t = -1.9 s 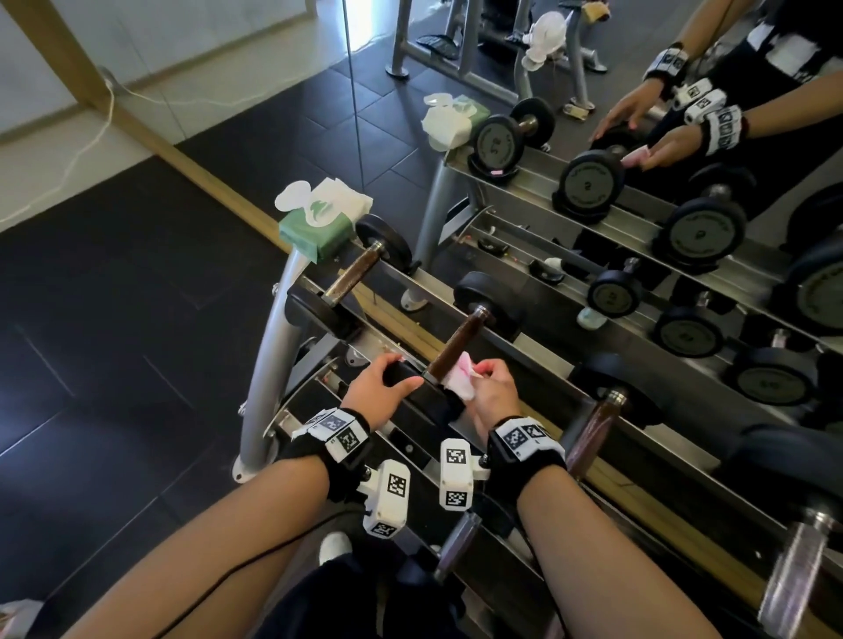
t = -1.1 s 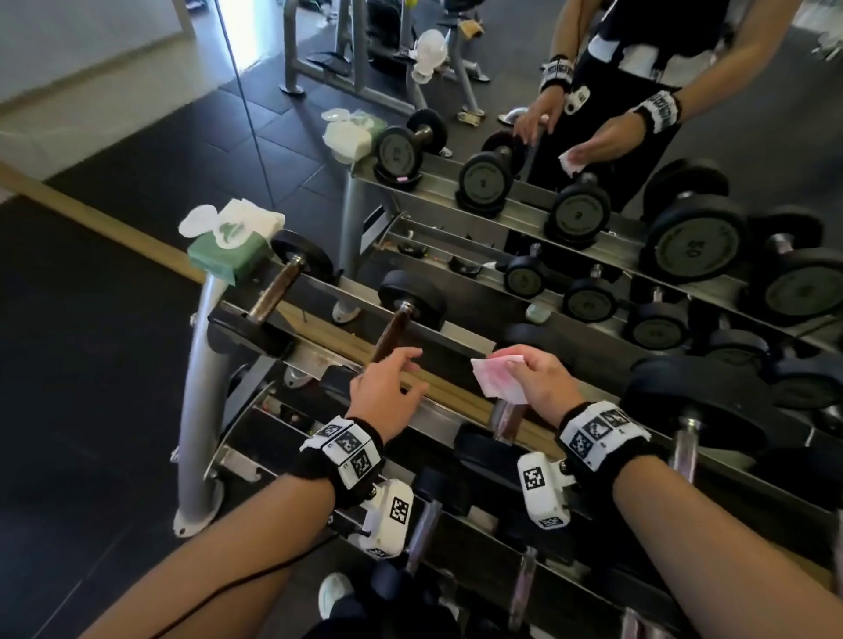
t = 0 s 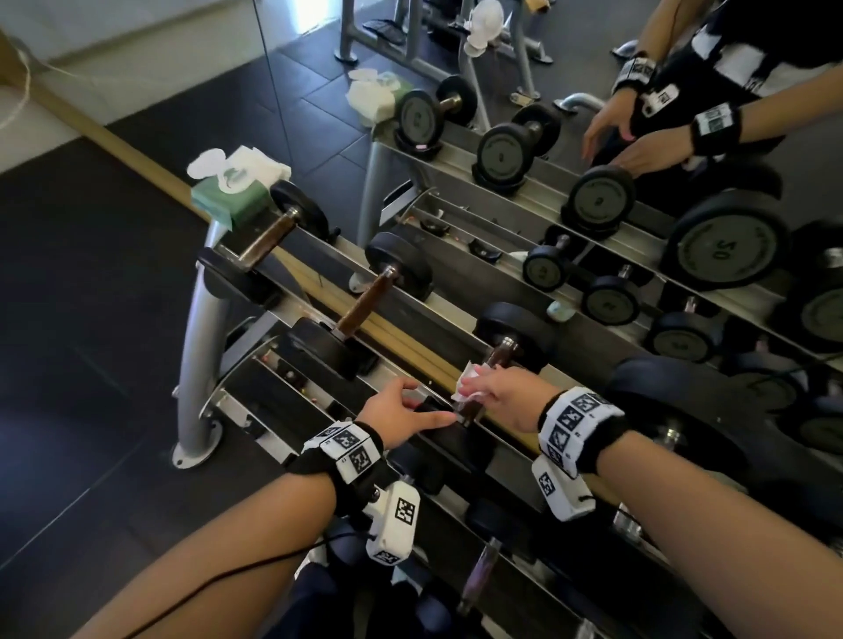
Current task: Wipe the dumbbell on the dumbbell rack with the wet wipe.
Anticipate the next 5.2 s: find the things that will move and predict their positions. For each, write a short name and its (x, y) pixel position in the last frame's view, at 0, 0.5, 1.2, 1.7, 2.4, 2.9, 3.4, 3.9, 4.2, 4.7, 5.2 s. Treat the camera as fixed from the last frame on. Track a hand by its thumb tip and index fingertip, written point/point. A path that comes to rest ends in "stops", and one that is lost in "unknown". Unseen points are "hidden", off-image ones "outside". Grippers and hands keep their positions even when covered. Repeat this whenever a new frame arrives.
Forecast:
pink-stained white wet wipe: (472, 383) (480, 369) (473, 378) (490, 356) (495, 394) (506, 376) (508, 406) (498, 382) (509, 417) (503, 387) (501, 411)
left hand: (452, 414)/(418, 382) (447, 413)/(413, 383) (448, 415)/(416, 386) (447, 413)/(416, 388) (447, 414)/(421, 389) (449, 414)/(427, 392) (449, 419)/(426, 400) (449, 419)/(426, 401) (449, 420)/(428, 402) stops
right hand: (476, 393)/(458, 386) (489, 385)/(473, 380) (495, 404)/(470, 396) (505, 393)/(484, 388) (505, 377)/(487, 379) (513, 366)/(500, 362) (510, 395)/(499, 398) (487, 393)/(474, 384) (519, 408)/(505, 404) (502, 376)/(505, 368) (508, 402)/(510, 404)

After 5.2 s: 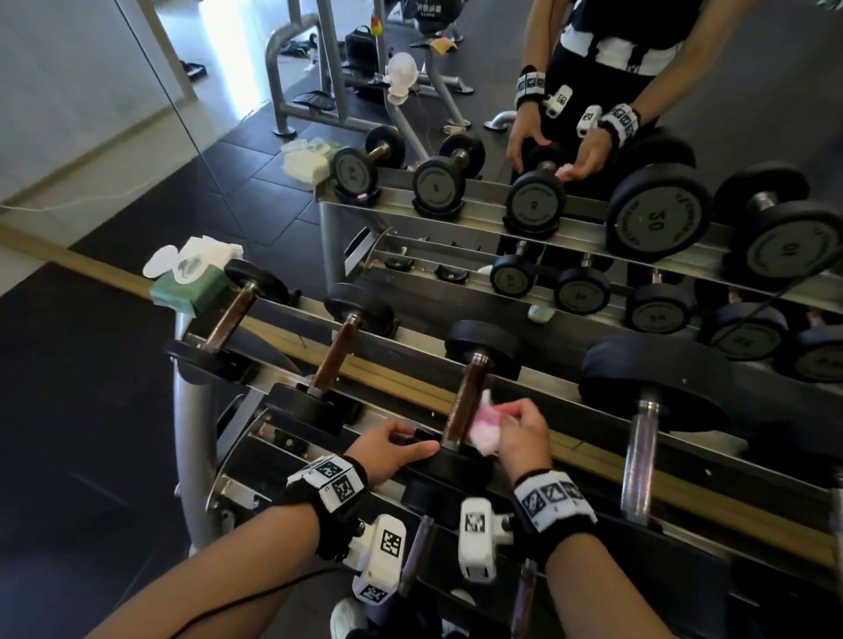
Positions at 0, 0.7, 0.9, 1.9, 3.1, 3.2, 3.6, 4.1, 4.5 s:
pink-stained white wet wipe: (486, 426) (491, 402) (475, 422) (461, 428) (433, 418) (428, 421) (444, 392) (424, 393) (434, 409)
left hand: (436, 444)/(419, 434) (436, 445)/(420, 437) (435, 444)/(419, 433) (446, 434)/(447, 408) (438, 416)/(457, 411) (428, 415)/(450, 401) (461, 383)/(470, 388) (423, 387)/(439, 384) (444, 408)/(459, 410)
right hand: (491, 415)/(492, 416) (493, 410)/(486, 388) (478, 414)/(471, 404) (455, 417)/(472, 407) (460, 479)/(460, 451) stops

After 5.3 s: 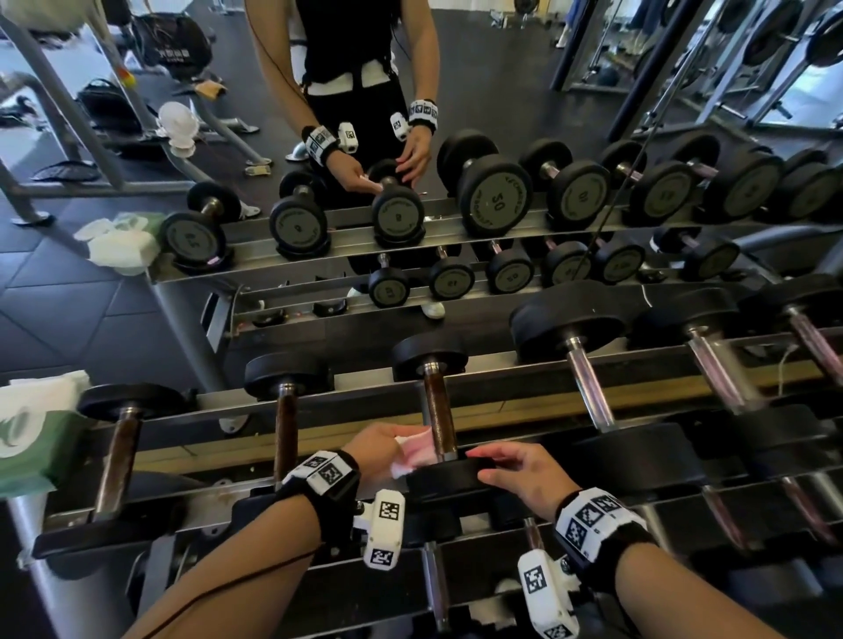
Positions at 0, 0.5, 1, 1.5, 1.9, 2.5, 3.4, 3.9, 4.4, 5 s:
pink-stained white wet wipe: (415, 451) (423, 448) (546, 396) (576, 364) (591, 414) (592, 403) (601, 404) (577, 381) (553, 398) (571, 411)
left hand: (417, 457)/(438, 438) (441, 449)/(450, 445) (551, 383)/(559, 388) (580, 354)/(590, 352) (611, 420)/(609, 425) (609, 393)/(610, 420) (600, 411)/(613, 412) (589, 380)/(585, 382) (548, 386)/(550, 379) (567, 417)/(571, 384)
right hand: (478, 480)/(467, 456) (478, 478)/(467, 459) (607, 422)/(590, 405) (661, 431)/(649, 423) (659, 431)/(651, 427) (659, 431)/(649, 426) (663, 429)/(650, 424) (673, 428)/(652, 423) (663, 429)/(651, 425) (664, 428)/(651, 423)

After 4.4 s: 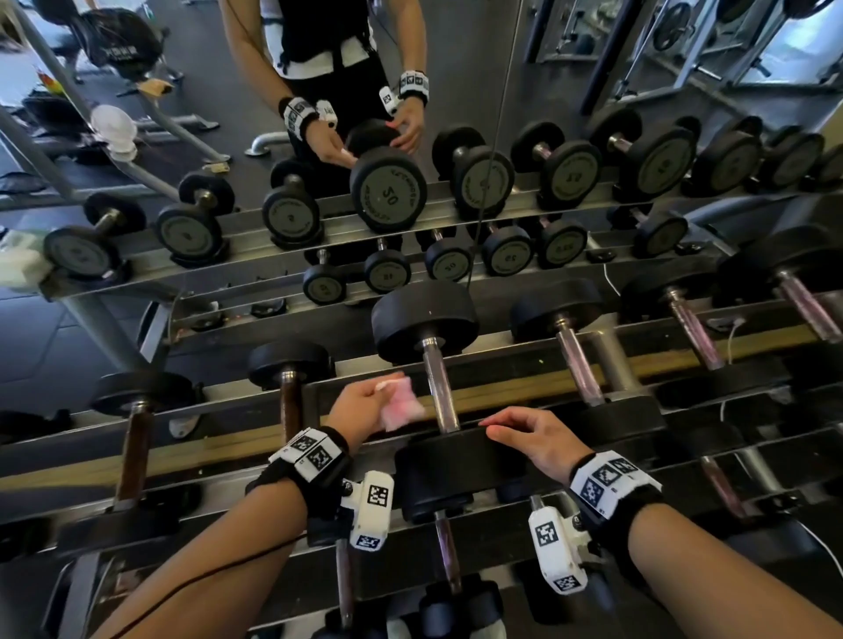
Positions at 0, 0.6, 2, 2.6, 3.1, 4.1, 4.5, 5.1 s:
pink-stained white wet wipe: (399, 403) (422, 414) (433, 409) (410, 376) (441, 404) (481, 373) (452, 371) (452, 375)
left hand: (391, 391)/(401, 383) (416, 421)/(427, 386) (415, 428)/(439, 391) (412, 391)/(421, 354) (425, 427)/(453, 382) (432, 419)/(417, 396) (458, 440)/(425, 419) (453, 439)/(418, 419)
right hand: (487, 432)/(480, 428) (488, 431)/(482, 426) (488, 432)/(481, 426) (491, 432)/(481, 425) (486, 431)/(481, 426) (479, 361)/(476, 363) (452, 369)/(434, 360) (454, 384)/(436, 379)

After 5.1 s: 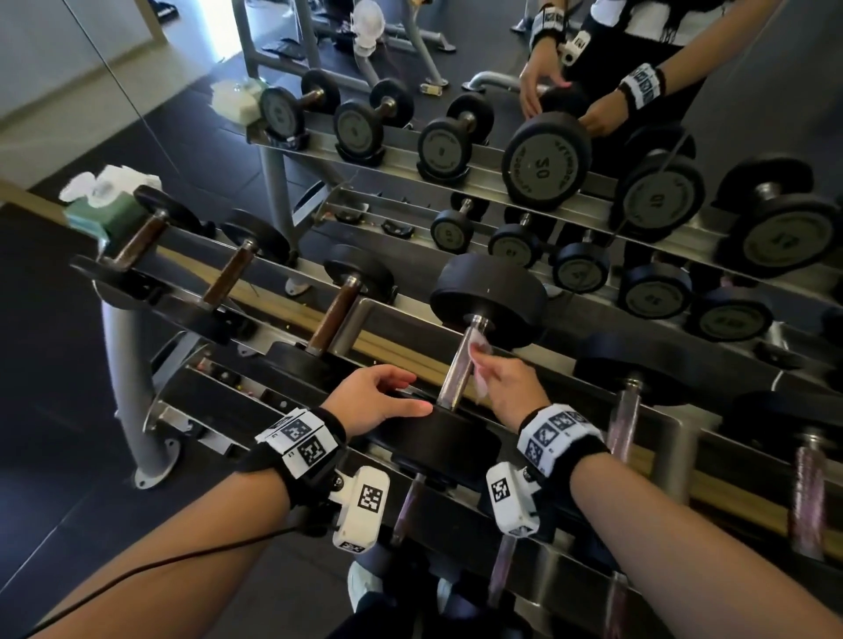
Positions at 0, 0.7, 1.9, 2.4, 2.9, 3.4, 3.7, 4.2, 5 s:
pink-stained white wet wipe: (478, 361) (475, 366) (448, 382) (450, 379) (468, 400) (481, 363) (480, 384) (474, 400) (487, 378)
right hand: (475, 370)/(462, 356) (474, 382)/(457, 373) (480, 394)/(445, 393) (491, 394)/(452, 392) (479, 407)/(458, 405) (486, 364)/(475, 344) (488, 384)/(474, 370) (472, 401)/(459, 390) (484, 372)/(477, 362)

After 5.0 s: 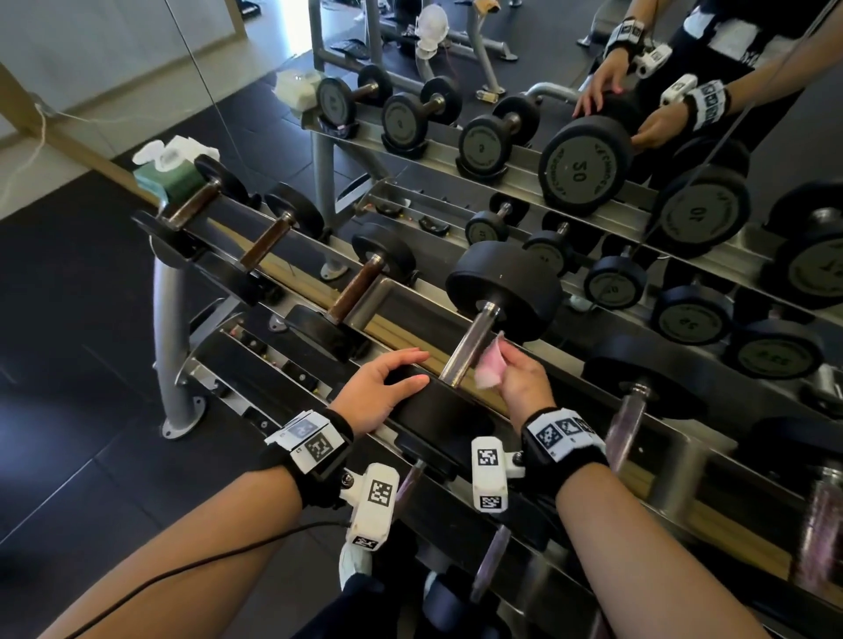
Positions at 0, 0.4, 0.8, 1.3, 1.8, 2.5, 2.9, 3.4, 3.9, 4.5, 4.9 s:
pink-stained white wet wipe: (490, 364) (474, 385) (488, 339) (498, 354) (465, 347) (587, 396) (689, 440) (651, 430) (661, 442) (643, 495) (658, 441)
left hand: (424, 379)/(429, 353) (421, 379)/(428, 357) (423, 378)/(428, 357) (423, 378)/(428, 359) (423, 378)/(429, 360) (446, 389)/(449, 354) (594, 460)/(580, 419) (610, 493)/(569, 450) (609, 492)/(571, 459) stops
right hand: (488, 357)/(483, 348) (476, 385)/(460, 372) (486, 326)/(476, 337) (486, 342)/(483, 349) (471, 369)/(452, 359) (593, 403)/(570, 391) (680, 419)/(669, 440) (655, 430)/(635, 411) (669, 438)/(647, 422) (635, 493)/(619, 483) (657, 435)/(637, 426)

